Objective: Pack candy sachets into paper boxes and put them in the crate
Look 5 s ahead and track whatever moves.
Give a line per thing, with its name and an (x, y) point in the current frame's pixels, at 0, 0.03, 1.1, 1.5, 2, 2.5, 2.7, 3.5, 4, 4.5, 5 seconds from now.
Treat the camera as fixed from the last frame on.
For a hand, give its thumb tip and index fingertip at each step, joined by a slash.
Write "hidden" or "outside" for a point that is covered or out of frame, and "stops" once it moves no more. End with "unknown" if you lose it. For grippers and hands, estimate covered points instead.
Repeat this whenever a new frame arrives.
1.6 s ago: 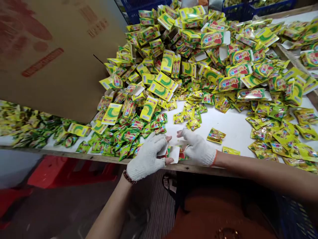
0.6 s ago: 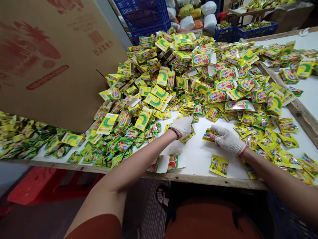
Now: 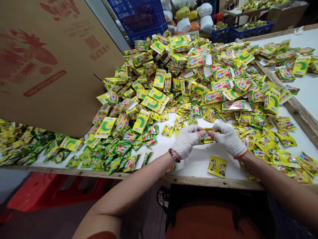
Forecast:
yellow-green paper candy box: hidden hidden hidden (145, 120) (196, 140) (204, 140) (205, 143) (189, 158) (188, 156) stops
yellow candy sachets: (208, 136) (208, 136) (202, 137) (203, 137) (214, 131) (214, 136) (214, 140) hidden hidden hidden hidden
yellow candy sachets: (217, 167) (217, 167) (217, 167) (217, 167) (217, 167) (217, 167) (217, 167) (217, 167) (212, 160) (212, 140) (210, 146)
left hand: (207, 132)/(203, 133) (208, 133)/(203, 132) (151, 125)/(146, 122) (152, 124)/(142, 118) (198, 145)/(197, 132) (202, 148)/(202, 133) (202, 149)/(204, 133) (190, 165)/(196, 148) (191, 123)/(193, 121) (196, 126)/(194, 124) (211, 123)/(209, 118)
right hand: (208, 132)/(215, 137) (208, 132)/(215, 137) (203, 135)/(204, 136) (203, 136)/(205, 136) (215, 128)/(214, 127) (212, 137)/(213, 136) (214, 139)/(219, 141) (215, 155)/(216, 157) (215, 162)/(213, 160) (212, 141)/(218, 140) (212, 146)/(211, 146)

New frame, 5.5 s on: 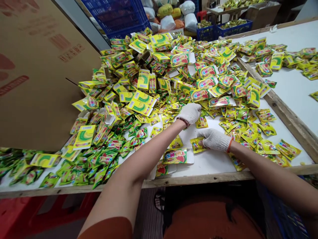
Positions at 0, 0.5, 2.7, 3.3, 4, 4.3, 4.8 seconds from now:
yellow-green paper candy box: hidden hidden hidden (190, 131) (195, 135) stops
yellow candy sachets: (198, 145) (198, 141) (200, 126) (205, 125) (205, 129) stops
right hand: (201, 144)/(198, 144) (201, 140)/(201, 141) (198, 126)/(196, 124) (202, 126)/(201, 123) (204, 129)/(203, 129) (204, 131)/(208, 135) (204, 132)/(208, 135)

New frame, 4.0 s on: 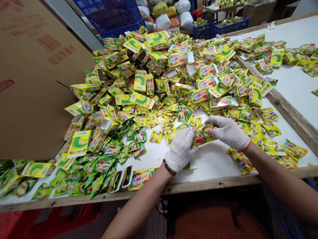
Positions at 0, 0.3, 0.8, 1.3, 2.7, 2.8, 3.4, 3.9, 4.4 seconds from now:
yellow-green paper candy box: (197, 137) (196, 139) (196, 138) (196, 139) (188, 163) stops
yellow-green paper candy box: (200, 96) (200, 96) (200, 96) (200, 96) (200, 96) (200, 96) (200, 96) (202, 96) (194, 124)
yellow candy sachets: hidden hidden hidden hidden (205, 135) (204, 135) (201, 124) (220, 110) (220, 110)
left hand: (192, 144)/(197, 129) (193, 145)/(196, 129) (193, 145)/(197, 130) (194, 144)/(197, 128) (186, 128)/(185, 120) (187, 128)/(185, 121) (200, 124)/(190, 122) (202, 105)/(202, 93) (196, 129)/(193, 118)
right hand: (207, 131)/(206, 131) (207, 134)/(212, 138) (207, 134)/(211, 138) (207, 140)/(199, 139) (207, 135)/(212, 132) (206, 136)/(212, 133) (197, 124)/(202, 127) (215, 108)/(216, 107) (215, 109)/(216, 110)

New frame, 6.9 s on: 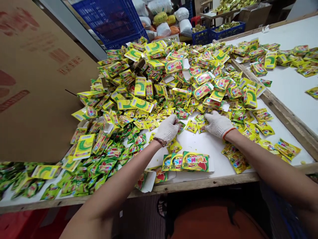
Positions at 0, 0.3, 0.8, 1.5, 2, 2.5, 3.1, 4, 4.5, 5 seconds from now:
yellow-green paper candy box: (214, 104) (214, 104) (214, 104) (217, 106) (196, 124) (197, 127) (202, 136) (207, 161) stops
yellow candy sachets: (202, 124) (203, 126) (198, 123) (232, 97) (210, 119) (207, 122) hidden hidden hidden hidden
yellow candy sachets: hidden hidden hidden hidden hidden hidden hidden (215, 121) (207, 123) (208, 122)
left hand: (180, 125)/(176, 125) (182, 124)/(179, 121) (198, 121)/(194, 121) (214, 112)/(214, 104) (201, 130)/(197, 123) (198, 132)/(197, 121) (204, 142)/(202, 132) (195, 127)/(192, 123) (203, 124)/(202, 117) (208, 118)/(205, 117)
right hand: (203, 126)/(206, 121) (204, 126)/(210, 124) (197, 123)/(203, 122) (234, 92)/(234, 91) (209, 117)/(209, 119) (207, 122)/(216, 126) (215, 140)/(208, 141) (215, 121)/(220, 120) (207, 124)/(209, 121) (207, 124)/(206, 118)

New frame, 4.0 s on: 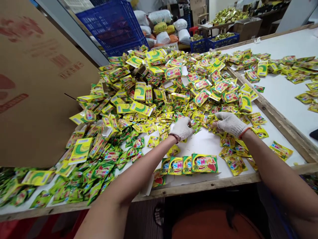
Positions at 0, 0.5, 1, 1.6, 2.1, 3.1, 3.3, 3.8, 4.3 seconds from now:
yellow-green paper candy box: (202, 98) (202, 98) (202, 98) (201, 104) (196, 127) (196, 126) (195, 128) (196, 136) (193, 144)
yellow candy sachets: (212, 124) (204, 127) (206, 125) (219, 108) (212, 122) hidden hidden hidden hidden
left hand: (193, 131)/(190, 127) (200, 127)/(200, 121) (206, 121)/(203, 121) (200, 113)/(199, 103) (199, 132)/(196, 123) (195, 133)/(196, 123) (197, 134)/(195, 123) (197, 130)/(189, 121) (193, 137)/(189, 133)
right hand: (212, 125)/(216, 124) (204, 127)/(206, 125) (204, 128)/(203, 122) (220, 106)/(220, 102) (210, 122)/(208, 118) (206, 127)/(204, 129) (201, 133)/(202, 135) (200, 127)/(205, 120) (196, 134)/(196, 131)

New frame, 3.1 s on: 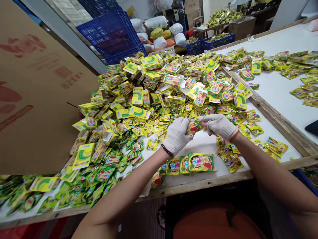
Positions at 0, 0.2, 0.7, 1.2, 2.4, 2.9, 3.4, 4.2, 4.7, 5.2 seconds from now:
yellow-green paper candy box: (201, 162) (201, 162) (201, 162) (201, 162) (201, 162) (201, 162) (201, 162) (213, 163) (191, 137) (192, 148)
yellow-green paper candy box: (192, 127) (190, 129) (189, 136) (187, 144) (184, 150) (183, 152) (187, 154) hidden hidden hidden
left hand: (192, 133)/(192, 123) (193, 134)/(191, 123) (191, 130)/(184, 122) (189, 137)/(186, 134) (186, 143)/(186, 147) (185, 147)/(186, 150) (183, 155)/(187, 158) (216, 166)/(211, 153) (189, 132)/(185, 124) (190, 139)/(188, 135)
right hand: (201, 127)/(199, 128) (195, 133)/(197, 135) (194, 127)/(199, 120) (191, 134)/(192, 131) (192, 143)/(192, 148) (195, 147)/(190, 148) (204, 153)/(192, 146) (316, 124)/(276, 117) (192, 133)/(202, 126) (194, 138)/(195, 136)

